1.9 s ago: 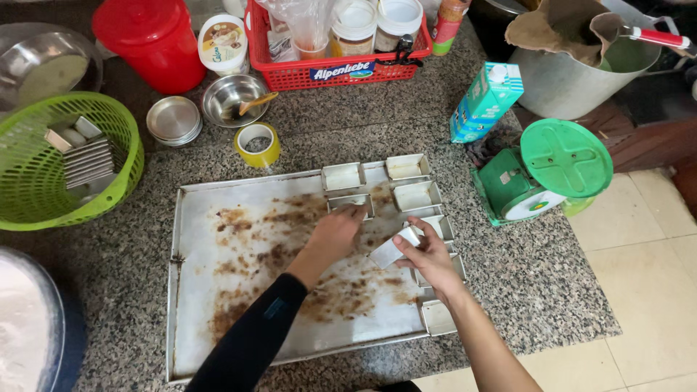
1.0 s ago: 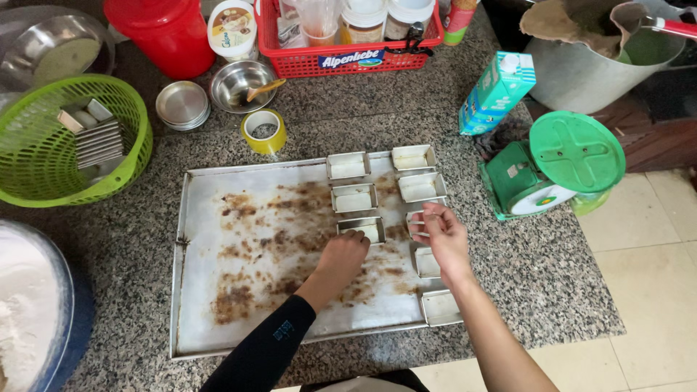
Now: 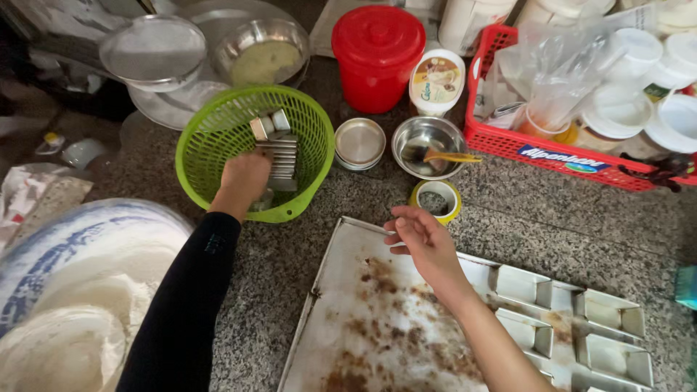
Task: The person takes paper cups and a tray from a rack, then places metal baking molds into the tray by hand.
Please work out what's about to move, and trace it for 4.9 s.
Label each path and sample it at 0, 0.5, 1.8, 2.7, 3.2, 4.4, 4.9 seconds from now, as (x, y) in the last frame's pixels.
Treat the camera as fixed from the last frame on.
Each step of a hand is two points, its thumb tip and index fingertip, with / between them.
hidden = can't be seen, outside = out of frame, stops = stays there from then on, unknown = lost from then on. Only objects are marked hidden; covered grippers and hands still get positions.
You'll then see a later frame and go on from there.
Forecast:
stack of metal molds: (278, 163) (278, 163) outside outside outside outside outside
left hand: (259, 174)/(263, 149) (263, 159)/(259, 155) outside outside outside outside (447, 299)/(451, 297)
right hand: (403, 222)/(394, 213) (407, 227)/(399, 222) outside outside outside outside outside/(544, 365)

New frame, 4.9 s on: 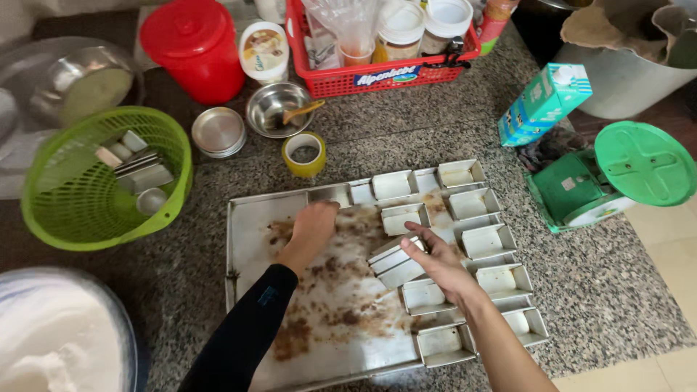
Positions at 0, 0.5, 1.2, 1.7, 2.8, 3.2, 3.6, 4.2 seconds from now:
stack of metal molds: (396, 261) (381, 254) (386, 271) (382, 276) hidden hidden hidden hidden
rectangular metal mold: hidden hidden hidden hidden (408, 291) (377, 301) (350, 312) (340, 294)
left hand: (331, 215)/(334, 212) (349, 219)/(350, 209) (335, 249)/(339, 242) (339, 246)/(342, 238) (346, 287)/(349, 279) (382, 323)/(383, 298) (347, 345)/(352, 333) (276, 285)/(270, 258)
right hand: (403, 243)/(404, 226) (386, 234)/(393, 219) (387, 252)/(394, 233) (384, 255)/(389, 239) (407, 261)/(415, 239) (379, 278)/(380, 248) (415, 255)/(397, 248) (358, 210)/(341, 207)

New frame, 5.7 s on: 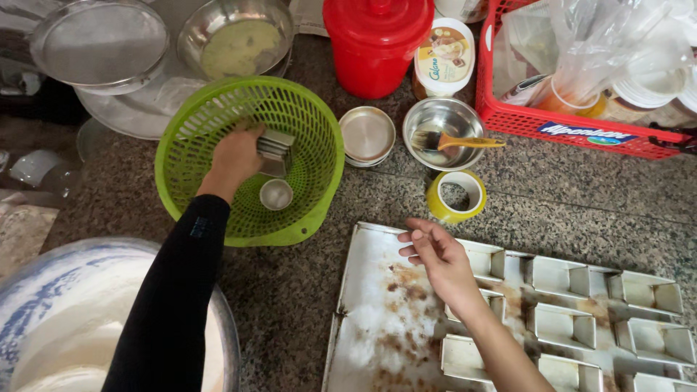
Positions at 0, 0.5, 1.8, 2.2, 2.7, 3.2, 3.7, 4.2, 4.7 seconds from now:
short stack of metal molds: (272, 150) (286, 139) outside outside outside (497, 372) outside hidden hidden
rectangular metal mold: hidden hidden hidden hidden outside (397, 281) (398, 293) stops
rectangular metal mold: hidden hidden hidden hidden hidden hidden hidden (390, 335) (400, 370)
left hand: (256, 155)/(265, 125) (267, 151)/(268, 151) outside outside outside/(424, 386) (388, 311)/(394, 299) (433, 391)/(423, 388) (377, 364)/(384, 354) outside
right hand: (418, 233)/(408, 225) (420, 247)/(418, 222) outside outside outside/(472, 349) (524, 362)/(514, 336) (432, 385)/(453, 327) outside/(505, 356) outside/(474, 358)

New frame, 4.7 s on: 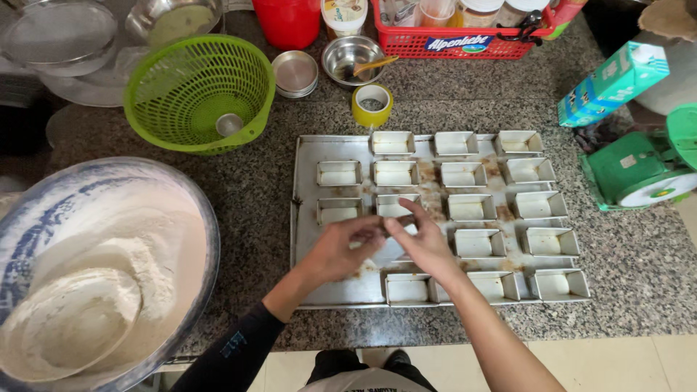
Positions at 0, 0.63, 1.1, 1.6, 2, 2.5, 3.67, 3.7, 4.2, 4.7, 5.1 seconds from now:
rectangular metal mold: (383, 231) (346, 258) (328, 268) stops
left hand: (378, 242)/(377, 224) (345, 285)/(352, 274) (389, 274)/(383, 251) outside unknown
right hand: (391, 226)/(401, 205) (418, 218)/(414, 211) (446, 222)/(433, 215) outside unknown

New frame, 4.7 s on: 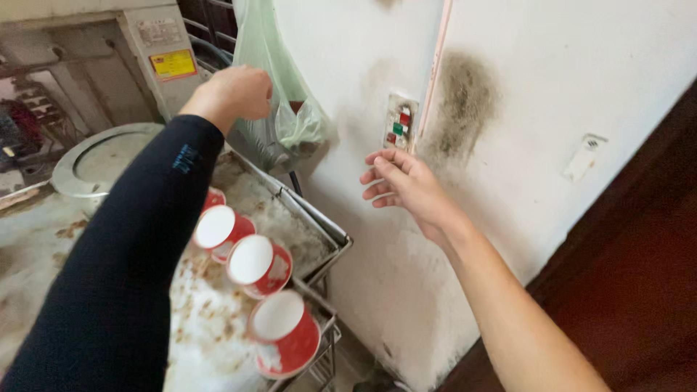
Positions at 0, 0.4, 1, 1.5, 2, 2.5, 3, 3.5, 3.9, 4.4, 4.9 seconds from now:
stack of brown paper liners: (300, 112) (289, 97) (270, 68) (120, 314) hidden hidden hidden hidden hidden hidden hidden
left hand: (258, 104)/(261, 101) (269, 106)/(268, 103) (266, 74)/(266, 65) outside/(121, 368) unknown
right hand: (377, 161)/(368, 165) (350, 139)/(340, 145) (341, 128)/(326, 128) (173, 255)/(126, 238) unknown

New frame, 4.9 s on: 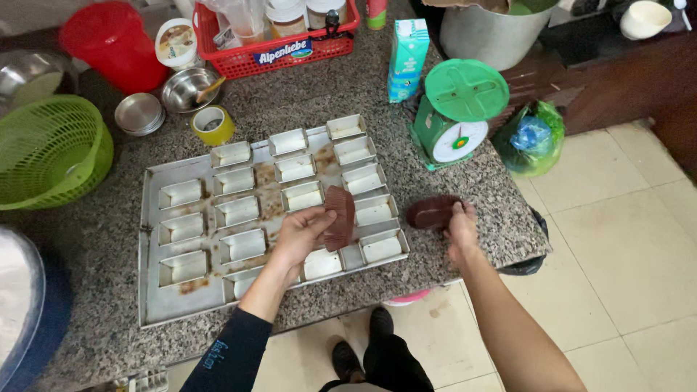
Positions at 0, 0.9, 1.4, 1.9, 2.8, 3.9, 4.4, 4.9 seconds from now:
brown paper liner: (339, 218) (149, 200) (185, 181) (186, 181) (195, 186) (200, 187) stops
left hand: (332, 214)/(338, 214) (146, 201)/(152, 199) (188, 203)/(194, 189) (163, 194)/(171, 187) (173, 203)/(180, 199) (178, 201)/(180, 201) (181, 200)/(184, 201) (186, 198)/(188, 200)
right hand: (459, 205)/(461, 201) (236, 154)/(234, 158) (206, 163)/(205, 162) (214, 184)/(194, 185) (224, 189)/(226, 192) (229, 188)/(222, 192) (232, 192)/(235, 195) (223, 191)/(219, 192)

